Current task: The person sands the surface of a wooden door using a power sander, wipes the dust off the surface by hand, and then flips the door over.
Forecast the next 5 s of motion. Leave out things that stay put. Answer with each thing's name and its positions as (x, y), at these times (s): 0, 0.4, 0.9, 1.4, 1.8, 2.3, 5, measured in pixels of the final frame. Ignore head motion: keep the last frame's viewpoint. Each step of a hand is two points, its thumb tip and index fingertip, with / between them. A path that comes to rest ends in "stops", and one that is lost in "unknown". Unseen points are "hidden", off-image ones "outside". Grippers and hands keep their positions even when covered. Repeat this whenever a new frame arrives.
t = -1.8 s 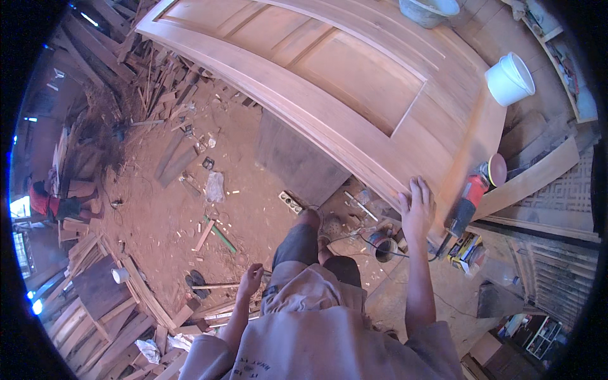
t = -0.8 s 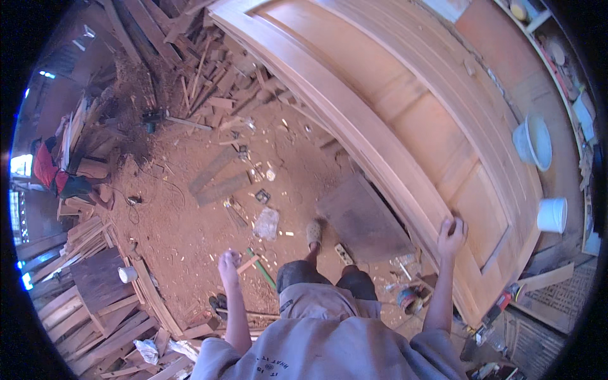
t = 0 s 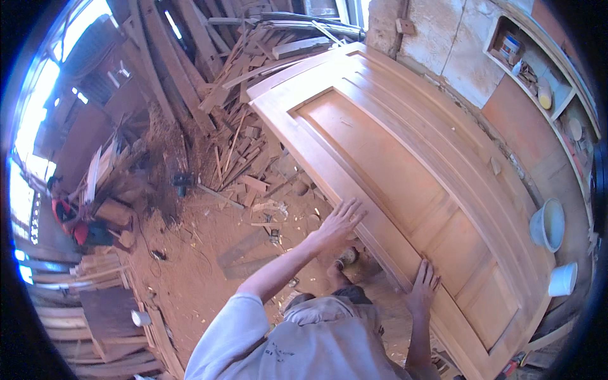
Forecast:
wooden door with long rectangular opening: (437, 179) (427, 160) (425, 160) (406, 157) (398, 121) (414, 58) (424, 141)
left hand: (353, 237)/(365, 210) (340, 205)/(358, 180) (346, 202)/(361, 185) (298, 202)/(324, 177) (237, 145)/(291, 120) (333, 19)/(361, 1) (381, 114)/(367, 95)
right hand: (400, 290)/(429, 261) (405, 285)/(428, 261) (407, 290)/(432, 269) (381, 311)/(413, 286) (358, 339)/(413, 289) (549, 245)/(563, 198) unknown

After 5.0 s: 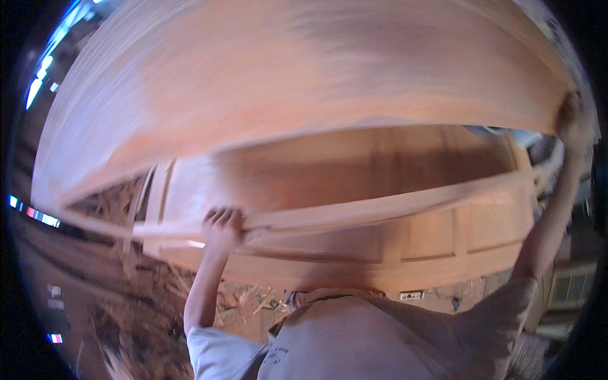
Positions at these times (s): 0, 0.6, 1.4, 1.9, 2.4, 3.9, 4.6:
wooden door with long rectangular opening: (333, 211) (440, 210) (423, 225) (444, 245) (452, 226) (386, 183) (370, 224)
left hand: (271, 224)/(243, 220) (269, 233)/(242, 224) (383, 231)/(369, 223) (340, 248)/(331, 230) (377, 230)/(357, 212) (374, 186)/(357, 184) (380, 224)/(370, 221)

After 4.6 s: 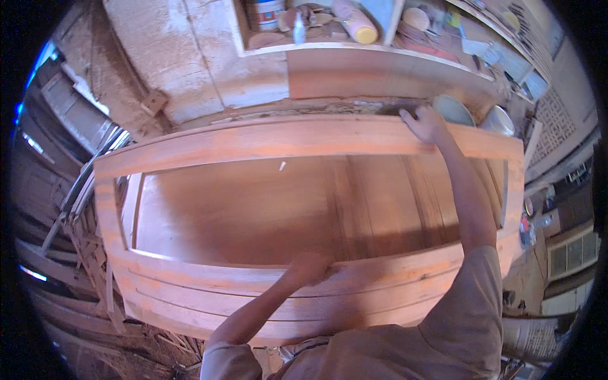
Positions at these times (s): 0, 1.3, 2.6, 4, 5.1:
wooden door with long rectangular opening: (328, 274) (284, 271) (335, 269) (373, 278) (387, 255)
left hand: (339, 270)/(330, 266) (253, 255)/(248, 254) (247, 264)/(243, 262) (174, 303)/(167, 278) (211, 328)/(209, 330)
right hand: (403, 112)/(415, 120) (387, 153)/(394, 159) (374, 152)/(375, 152) (469, 286)/(473, 285) (439, 302)/(439, 304)

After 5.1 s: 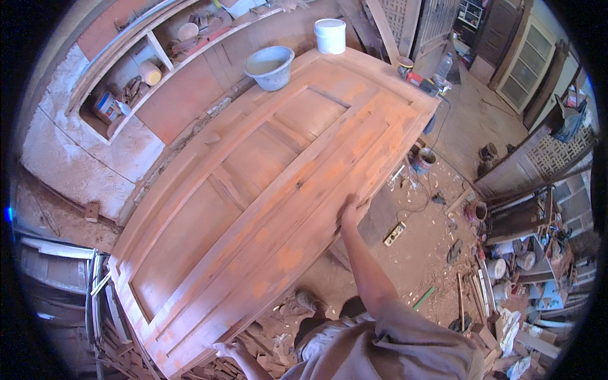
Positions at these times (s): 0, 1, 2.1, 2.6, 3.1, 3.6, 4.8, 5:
wooden door with long rectangular opening: (275, 195) (287, 179) stops
red and black power sander: (416, 80) (416, 80) (416, 80) (402, 78) (426, 82) (447, 120) (461, 93) (452, 92)
left hand: (208, 343)/(214, 349) (356, 152)/(345, 148) (339, 122)/(327, 125) (386, 125)/(370, 123) (440, 108)/(428, 112) (459, 131)/(441, 132) (468, 96)/(454, 99) (457, 93)/(443, 96)
right hand: (357, 195)/(369, 197) (461, 273)/(458, 277) (434, 94)/(433, 89) (401, 90)/(403, 75) (422, 75)/(408, 84) (446, 104)/(431, 115) (469, 91)/(458, 96) (454, 95)/(446, 96)

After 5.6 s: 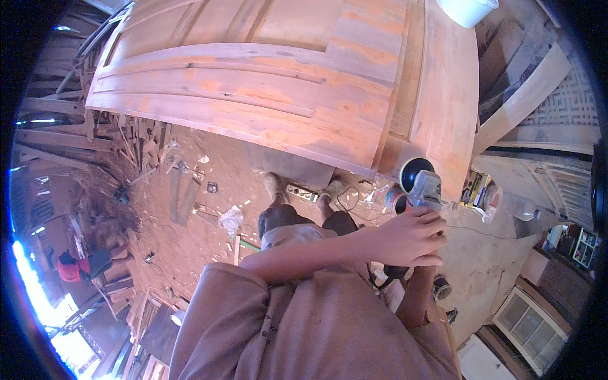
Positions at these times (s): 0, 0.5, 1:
red and black power sander: (420, 207) (385, 211) (371, 203)
left hand: (437, 265)/(436, 242) (434, 218)/(418, 199) (426, 209)/(406, 193)
right hand: (413, 219)/(419, 208) (387, 211)/(394, 199) (376, 204)/(382, 196)

